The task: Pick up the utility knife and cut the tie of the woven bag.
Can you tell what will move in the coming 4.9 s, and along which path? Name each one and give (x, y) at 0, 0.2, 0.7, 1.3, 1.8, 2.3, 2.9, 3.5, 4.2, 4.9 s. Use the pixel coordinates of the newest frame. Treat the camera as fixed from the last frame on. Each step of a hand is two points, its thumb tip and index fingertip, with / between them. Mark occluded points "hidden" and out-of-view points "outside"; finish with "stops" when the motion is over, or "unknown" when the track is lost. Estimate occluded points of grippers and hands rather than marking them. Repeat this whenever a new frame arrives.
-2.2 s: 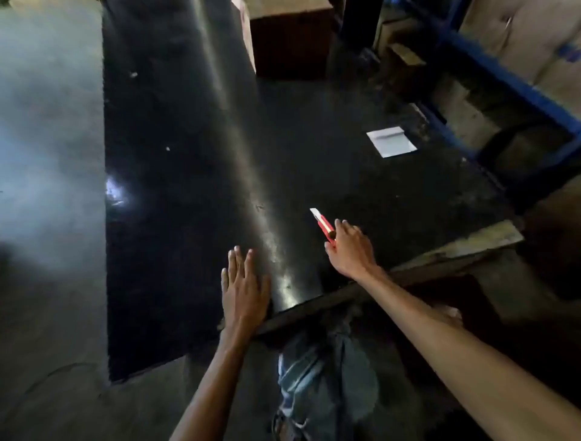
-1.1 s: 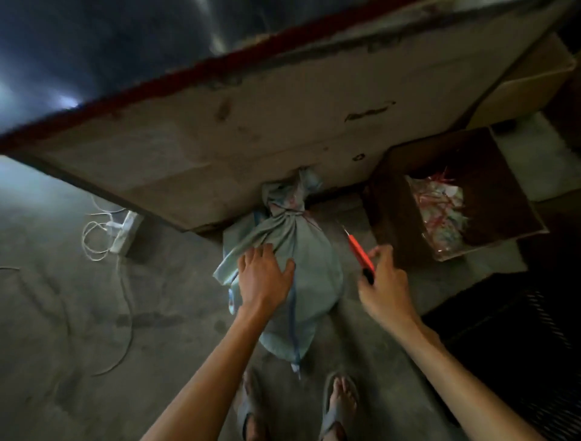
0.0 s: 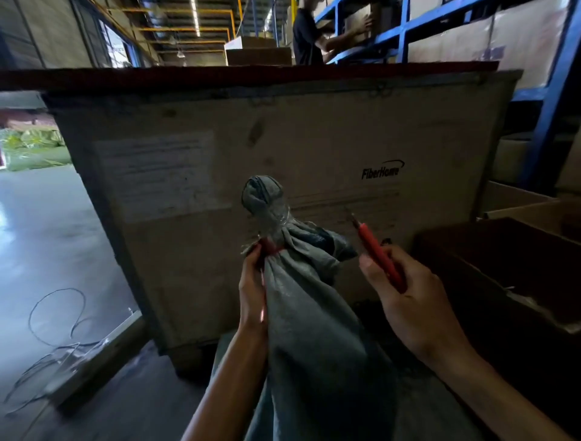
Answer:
red utility knife: (377, 252) (358, 237) (374, 229) (354, 275) (343, 294) (349, 293) (354, 289) (365, 291) (365, 292) (369, 293)
green striped woven bag: (318, 336) (316, 335) (320, 339) (319, 351) (311, 351) (318, 354) (323, 350) (329, 349) stops
left hand: (260, 243)/(291, 243) (254, 242)/(285, 239) (297, 258)/(312, 251) (278, 240)/(294, 266) (273, 236)/(287, 264) (278, 235)/(290, 258) (288, 236)/(294, 273) (294, 239)/(291, 290) (293, 238)/(302, 282) (288, 238)/(296, 277)
right hand: (365, 254)/(360, 265) (320, 262)/(324, 250) (341, 251)/(332, 256) (368, 289)/(356, 242) (351, 315)/(345, 269) (351, 314)/(353, 262) (357, 309)/(358, 264) (365, 310)/(363, 267) (366, 310)/(369, 264) (365, 310)/(370, 264)

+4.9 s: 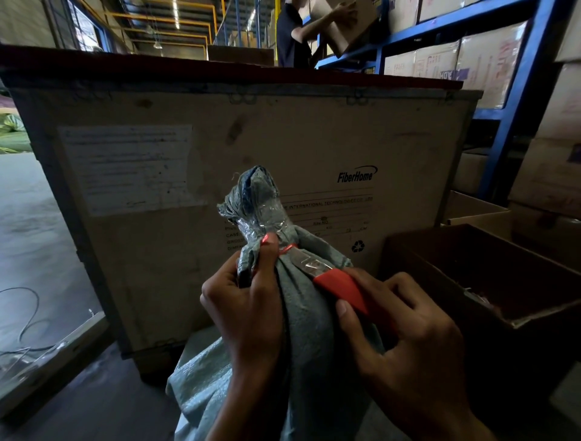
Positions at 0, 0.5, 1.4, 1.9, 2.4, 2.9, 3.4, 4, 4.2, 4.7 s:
red utility knife: (343, 288) (344, 288) (379, 299) (363, 289) (407, 242) (420, 242) (405, 250) (369, 267) (354, 274) (351, 267)
green striped woven bag: (304, 346) (306, 345) (312, 354) (314, 351) (302, 345) (336, 352) (326, 348) (311, 349) stops
left hand: (268, 234)/(273, 273) (273, 236)/(271, 285) (275, 235)/(286, 264) (280, 237)/(284, 276) (260, 254)/(270, 272) (341, 272)/(344, 282) (313, 260)/(321, 245) (282, 245)/(296, 255) (277, 238)/(293, 254) (291, 240)/(298, 260)
right hand: (339, 304)/(345, 261) (337, 309)/(345, 264) (357, 309)/(361, 270) (353, 305)/(365, 261) (393, 253)/(404, 244) (373, 261)/(374, 239) (369, 273)/(357, 255) (356, 282)/(343, 278) (353, 293)/(339, 275) (345, 286)/(333, 270)

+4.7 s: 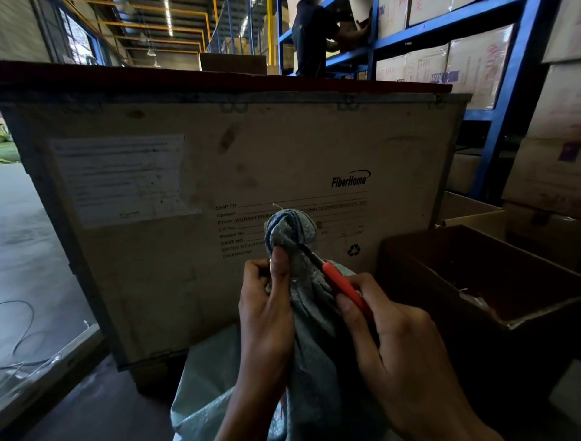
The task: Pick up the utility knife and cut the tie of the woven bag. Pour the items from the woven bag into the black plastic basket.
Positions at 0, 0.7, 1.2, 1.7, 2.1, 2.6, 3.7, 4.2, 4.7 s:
red utility knife: (340, 282) (412, 261) (415, 255) (457, 211) (393, 353) outside stops
green striped woven bag: (307, 359) (314, 367) (341, 378) (330, 389) outside outside (265, 359) (282, 386) (261, 394)
left hand: (283, 250)/(291, 269) (289, 255)/(316, 273) (317, 278)/(342, 305) (311, 338)/(307, 314) (231, 368)/(203, 337) (271, 362)/(230, 358) (226, 286)/(264, 277) (204, 272)/(249, 269) (169, 271)/(198, 251)
right hand: (338, 296)/(326, 280) (374, 280)/(372, 262) (392, 289)/(373, 275) (436, 254)/(433, 244) (396, 368)/(404, 365) outside (249, 297)/(276, 293) (359, 289)/(355, 284) (333, 272)/(362, 230)

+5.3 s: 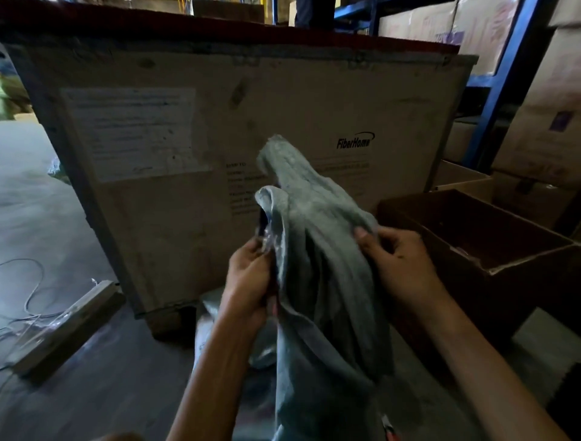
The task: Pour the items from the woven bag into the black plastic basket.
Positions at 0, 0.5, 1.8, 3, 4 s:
green striped woven bag: (318, 305) (312, 323) hidden outside outside
left hand: (280, 252)/(290, 247) (266, 247)/(248, 212) unknown
right hand: (354, 229)/(341, 240) (364, 286)/(388, 233) unknown

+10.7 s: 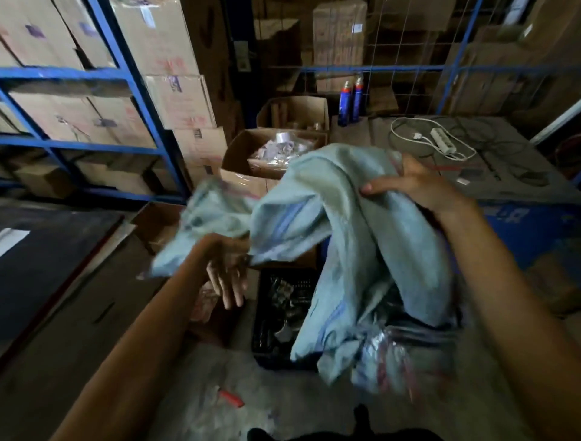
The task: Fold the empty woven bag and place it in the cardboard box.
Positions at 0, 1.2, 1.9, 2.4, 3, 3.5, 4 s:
green striped woven bag: (345, 246) (309, 217) (294, 237) (353, 265) (193, 270) (152, 311) (186, 262)
left hand: (258, 251)/(247, 286) (290, 190)/(300, 189) (305, 194)/(296, 184) (314, 247)/(309, 212) (166, 261)/(156, 259) (134, 314)/(150, 316) (174, 272)/(167, 267)
right hand: (362, 188)/(354, 168) (333, 227)/(334, 208) (309, 273)/(320, 226) (354, 240)/(344, 210) (200, 224)/(206, 207) (136, 314)/(153, 294) (183, 277)/(193, 268)

